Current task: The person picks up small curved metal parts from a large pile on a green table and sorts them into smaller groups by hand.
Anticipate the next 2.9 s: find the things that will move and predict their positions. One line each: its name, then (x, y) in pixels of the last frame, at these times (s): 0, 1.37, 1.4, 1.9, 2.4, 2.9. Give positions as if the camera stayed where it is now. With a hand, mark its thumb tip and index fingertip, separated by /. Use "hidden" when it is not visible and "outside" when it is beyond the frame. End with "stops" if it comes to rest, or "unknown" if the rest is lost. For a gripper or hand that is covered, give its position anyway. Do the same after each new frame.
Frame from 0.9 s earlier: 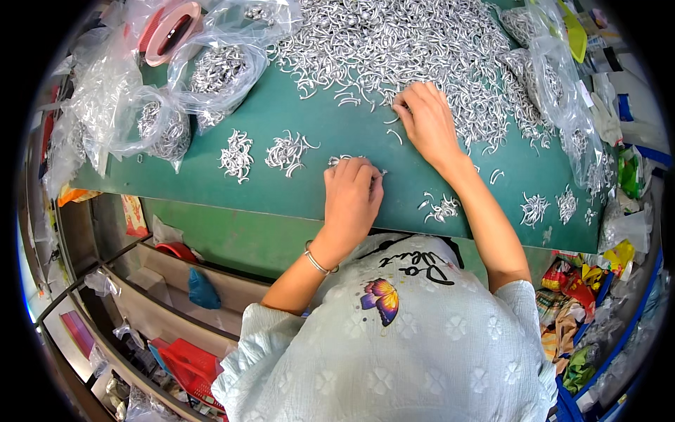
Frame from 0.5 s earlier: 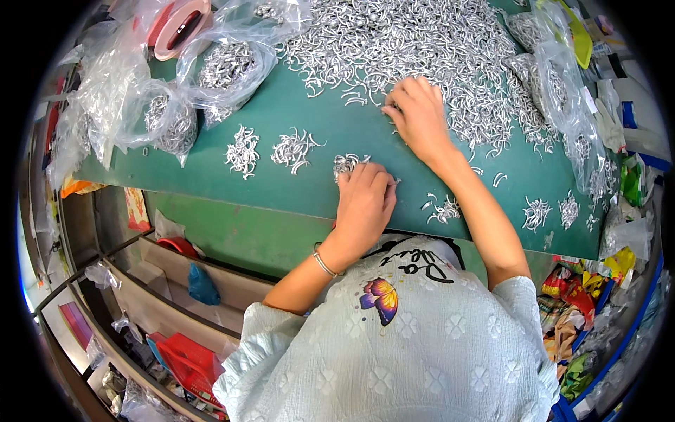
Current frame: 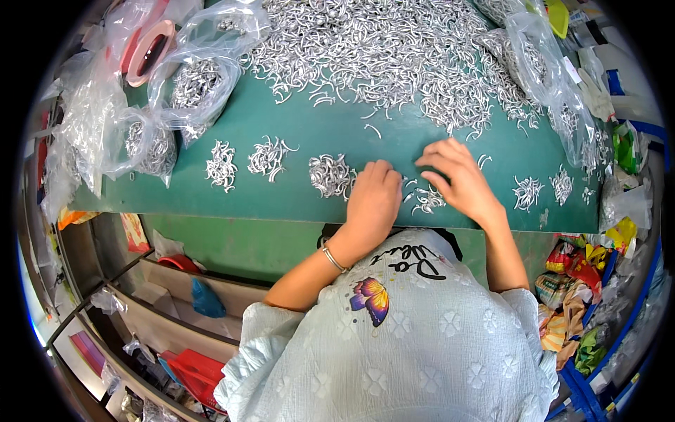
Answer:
small bunch of curved metal parts: hidden (456, 103) (466, 108) (484, 125) (450, 119) hidden
left hand: (397, 188)/(398, 181) (372, 137)/(383, 103) (377, 137)/(388, 103) (375, 123)/(384, 114) (364, 121)/(376, 109) (413, 178)/(417, 166)
right hand: (426, 178)/(424, 169) (459, 102)/(458, 87) (466, 107)/(468, 90) (476, 123)/(479, 113) (440, 136)/(444, 130) (425, 100)/(429, 99)

